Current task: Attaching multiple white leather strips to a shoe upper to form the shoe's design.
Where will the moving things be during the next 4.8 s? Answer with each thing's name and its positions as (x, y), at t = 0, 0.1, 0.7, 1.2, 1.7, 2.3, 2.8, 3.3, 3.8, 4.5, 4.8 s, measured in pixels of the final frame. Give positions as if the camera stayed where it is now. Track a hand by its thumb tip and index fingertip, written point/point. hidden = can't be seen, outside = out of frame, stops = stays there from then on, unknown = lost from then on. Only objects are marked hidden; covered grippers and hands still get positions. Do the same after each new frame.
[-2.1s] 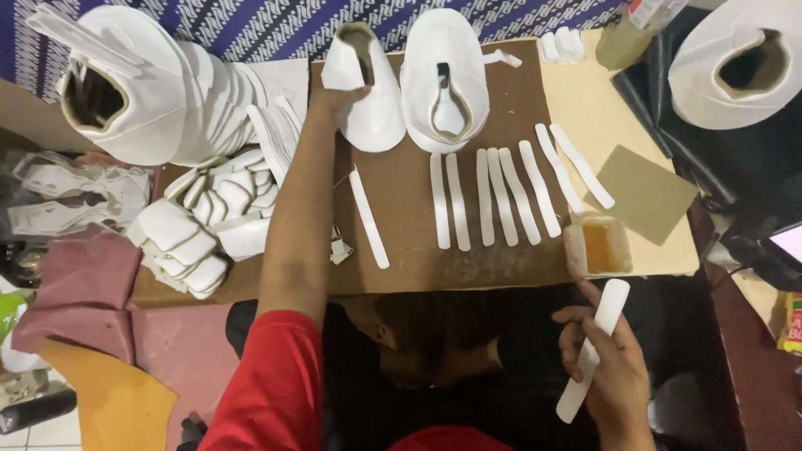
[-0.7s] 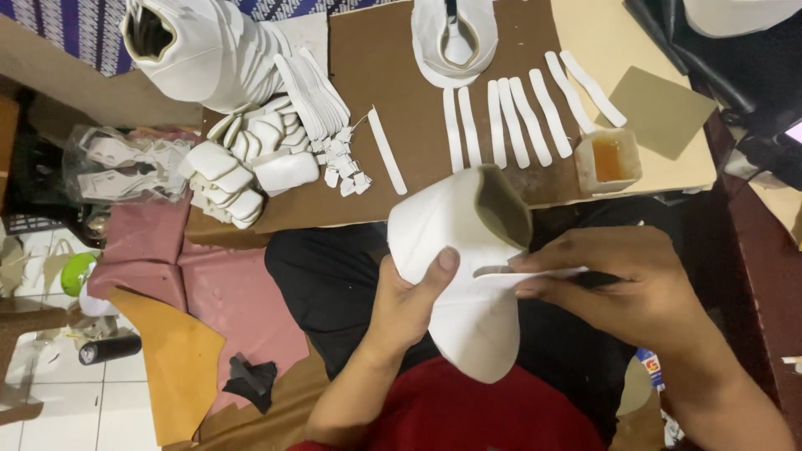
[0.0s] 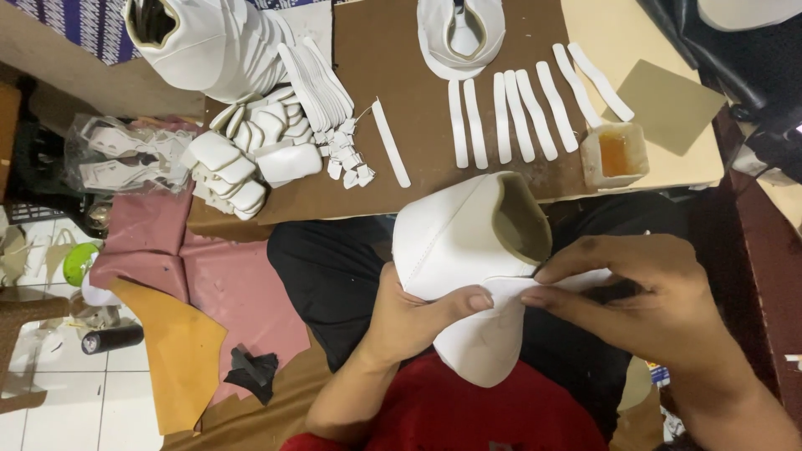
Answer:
white shoe upper: (470, 269) (470, 267) (464, 266) (454, 260) (471, 279) (358, 268) (351, 265) (402, 275) (461, 289) (466, 273) (468, 276)
white leather strip: (541, 283) (541, 283) (532, 265) (517, 287) (540, 273) (347, 187) (337, 194) (433, 205) (506, 241) (535, 258) (535, 255)
white leather strip: (475, 124) (475, 124) (475, 124) (475, 124) (475, 124) (475, 124) (475, 127) (599, 200) (523, 281) (520, 300) (522, 299)
left hand: (479, 302)/(474, 248) (481, 304)/(475, 249) (478, 275)/(467, 234) (463, 312)/(461, 276) (464, 303)/(457, 272) (306, 265)/(315, 237) (301, 261)/(310, 235) (367, 265)/(375, 239) (427, 258)/(451, 254) (454, 292)/(467, 280) (473, 315)/(476, 286)
right hand: (535, 302)/(547, 278) (534, 300)/(546, 277) (520, 284)/(549, 232) (488, 302)/(509, 226) (487, 293)/(518, 230) (483, 122)/(491, 107) (473, 118)/(486, 96) (607, 168)/(587, 135) (524, 294)/(515, 260) (512, 316)/(519, 292) (514, 312)/(519, 286)

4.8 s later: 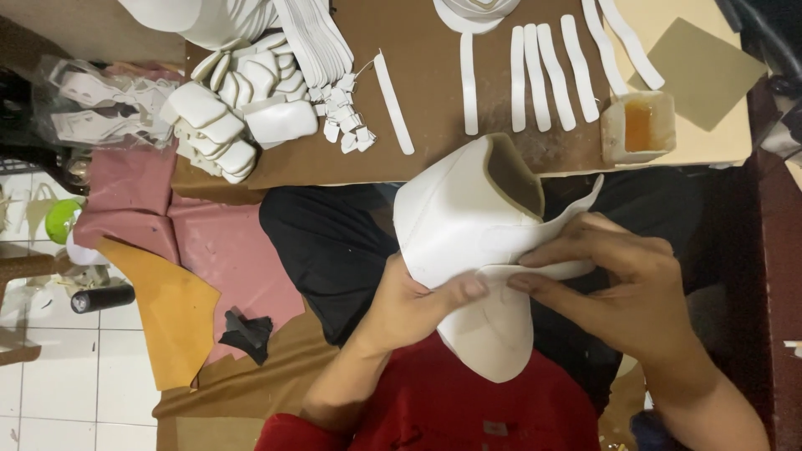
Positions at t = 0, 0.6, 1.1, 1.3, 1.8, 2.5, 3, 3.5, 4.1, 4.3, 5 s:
white shoe upper: (472, 248) (463, 250) (458, 247) (458, 240) (463, 250) (460, 216) (469, 252) (434, 235) (454, 249) stops
white leather strip: (549, 228) (536, 217) (523, 221) (520, 216) (523, 215) (459, 143) (509, 188) (525, 194) (505, 215) (491, 212) (507, 206)
white leather strip: (529, 273) (531, 260) (536, 246) (529, 246) (535, 240) (454, 197) (504, 223) (525, 224) (515, 259) (518, 252) (513, 243)
left hand: (476, 291)/(481, 260) (474, 268)/(472, 237) (479, 265)/(458, 218) (475, 261)/(456, 208) (473, 251)/(463, 221) (395, 208)/(413, 177) (444, 244)/(441, 196) (432, 225)/(432, 203) (457, 259)/(461, 229) (463, 262)/(466, 237) (458, 250)/(452, 229)
right hand: (520, 289)/(528, 262) (520, 276)/(530, 248) (508, 268)/(541, 240) (506, 270)/(543, 234) (517, 255)/(543, 231) (550, 229)/(529, 188) (557, 190)/(536, 171) (576, 235)/(609, 197) (529, 264)/(524, 227) (510, 259)/(510, 217) (509, 257)/(555, 204)

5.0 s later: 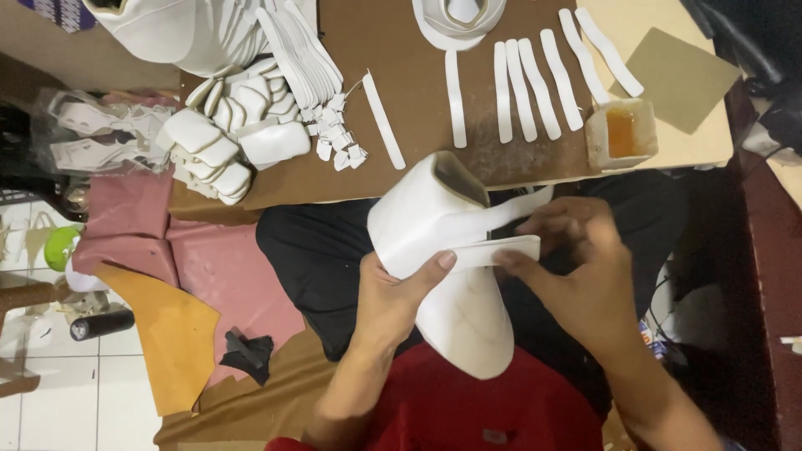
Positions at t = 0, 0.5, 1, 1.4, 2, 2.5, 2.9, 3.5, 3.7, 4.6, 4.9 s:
white shoe upper: (444, 261) (437, 295) (428, 276) (440, 267) (444, 256) (464, 263) (538, 278) (544, 259) (547, 258) (538, 267) (497, 198)
white leather strip: (494, 217) (491, 249) (523, 266) (495, 252) (503, 246) (496, 239) (572, 273) (553, 242) (551, 247) (531, 254) (494, 175)
white leather strip: (494, 253) (462, 284) (466, 271) (487, 278) (492, 275) (497, 265) (560, 301) (539, 262) (540, 264) (524, 272) (487, 193)
white leather strip: (455, 99) (455, 99) (455, 99) (455, 99) (455, 99) (455, 99) (455, 99) (451, 95) (439, 100) (370, 74) (370, 63)
white leather strip with thread: (383, 121) (383, 121) (383, 121) (383, 121) (383, 121) (383, 121) (383, 121) (383, 121) (383, 121) (378, 91) (377, 81)
left hand: (447, 262)/(441, 241) (416, 250)/(419, 224) (429, 249)/(432, 237) (445, 256)/(450, 252) (459, 262)/(450, 236) (465, 241)/(451, 224) (517, 254)/(518, 225) (458, 100)/(449, 106) (445, 103)/(429, 103) (383, 91)/(366, 86) (400, 74)/(364, 71)
right hand: (498, 267)/(539, 213) (540, 264)/(544, 204) (614, 331)/(542, 298) (502, 269)/(485, 233) (496, 267)/(504, 225) (559, 273)/(564, 189) (582, 284)/(569, 228) (587, 256)/(561, 227) (583, 260)/(566, 217) (566, 260)/(553, 203) (530, 179)/(527, 150)

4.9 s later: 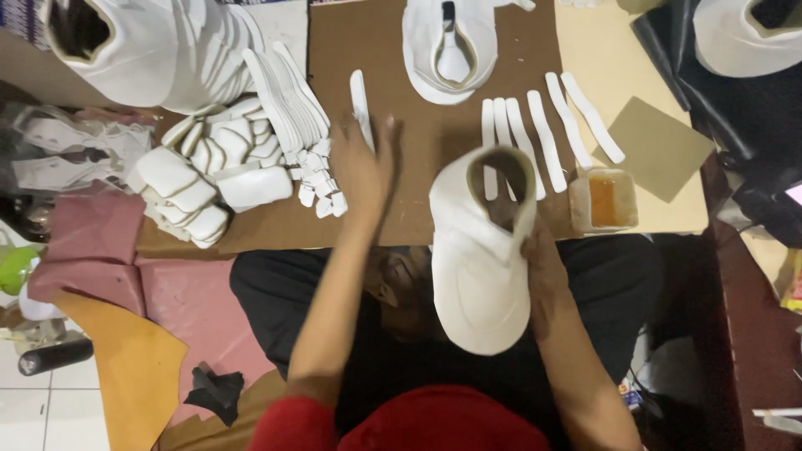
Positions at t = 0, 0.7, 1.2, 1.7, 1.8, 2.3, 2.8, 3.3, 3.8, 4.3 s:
white shoe upper: (482, 251) (426, 185) (433, 181) stops
white leather strip: (480, 229) (417, 166) (420, 159) stops
white leather strip: (472, 246) (415, 183) (419, 177) stops
small white leather tab: hidden hidden hidden hidden hidden (384, 226) (419, 253) (464, 271) (483, 282) (472, 272)
left hand: (391, 121)/(355, 114) (402, 179)/(383, 173) (350, 198)/(329, 195) (332, 196)/(330, 193) (325, 195)/(324, 192) (376, 237)/(375, 220) (416, 262)/(418, 245) (446, 278)/(451, 269) (475, 291)/(482, 266) (464, 283)/(471, 259)
right hand: (515, 234)/(513, 199) (415, 210)/(470, 149) (498, 235)/(539, 198) (565, 251)/(592, 225) (563, 253)/(589, 227) (585, 215)/(605, 195) (630, 208)/(633, 212) (615, 262)/(624, 245) (490, 283)/(534, 231) (496, 293)/(483, 269)

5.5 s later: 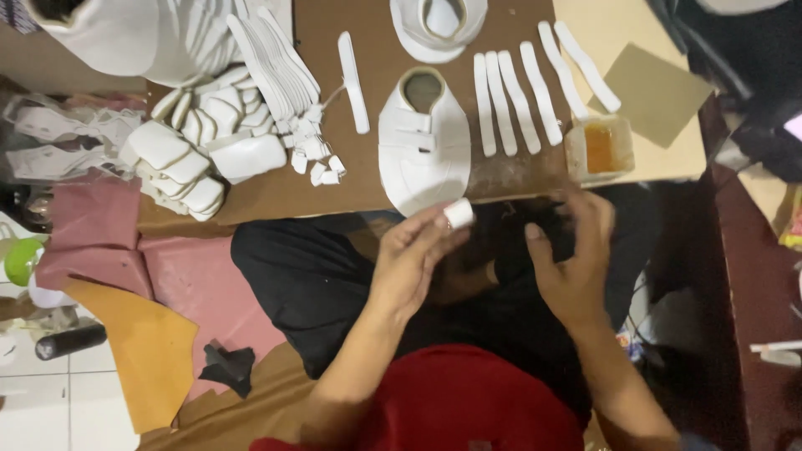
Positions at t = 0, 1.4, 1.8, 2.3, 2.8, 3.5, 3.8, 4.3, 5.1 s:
small white leather tab: (459, 213) (515, 172) stops
small white leather tab: hidden hidden hidden (351, 179) (426, 202) (479, 224) (485, 230) (483, 230) (478, 230)
left hand: (448, 221)/(455, 206) (339, 166)/(325, 162) (335, 154)/(322, 161) (356, 195)/(341, 173) (415, 213)/(423, 189) (470, 230)/(475, 212) (478, 235)/(482, 216) (470, 234)/(476, 209) (465, 235)/(471, 211)
right hand: (523, 226)/(555, 186) (545, 170)/(574, 156) (585, 152)/(597, 161) (604, 170)/(614, 170) (610, 187)/(618, 172) (565, 257)/(547, 226) (504, 255)/(493, 220) (506, 253)/(486, 229) (519, 265)/(502, 240)

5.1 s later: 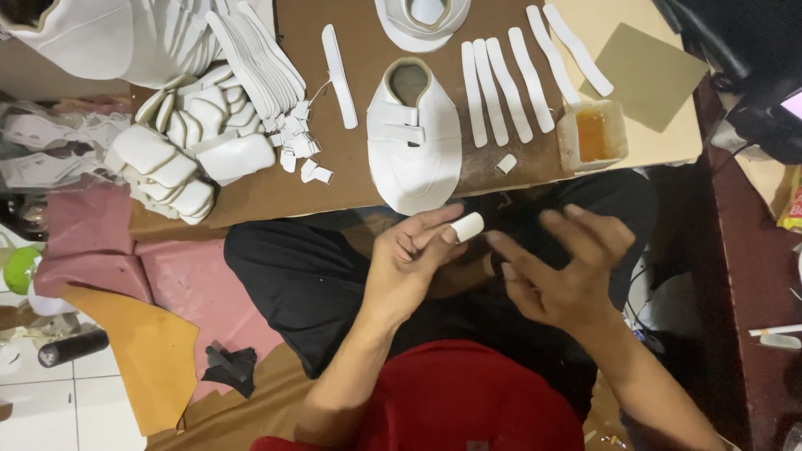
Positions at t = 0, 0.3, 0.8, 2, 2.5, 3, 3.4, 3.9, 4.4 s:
small white leather tab: (466, 227) (462, 225) (510, 187) (524, 158) stops
left hand: (453, 233)/(459, 207) (451, 229)/(456, 204) (504, 194)/(501, 194) (618, 169)/(579, 96) (609, 178)/(572, 103) (432, 204)/(375, 189) (429, 194)/(373, 184) (426, 188)/(372, 179) (424, 187)/(369, 178)
right hand: (509, 263)/(491, 237) (532, 222)/(526, 190) (512, 200)/(547, 182) (595, 176)/(619, 124) (620, 175)/(668, 175) (514, 179)/(522, 160) (502, 188)/(504, 172) (530, 180)/(534, 173) (531, 181)/(522, 164)

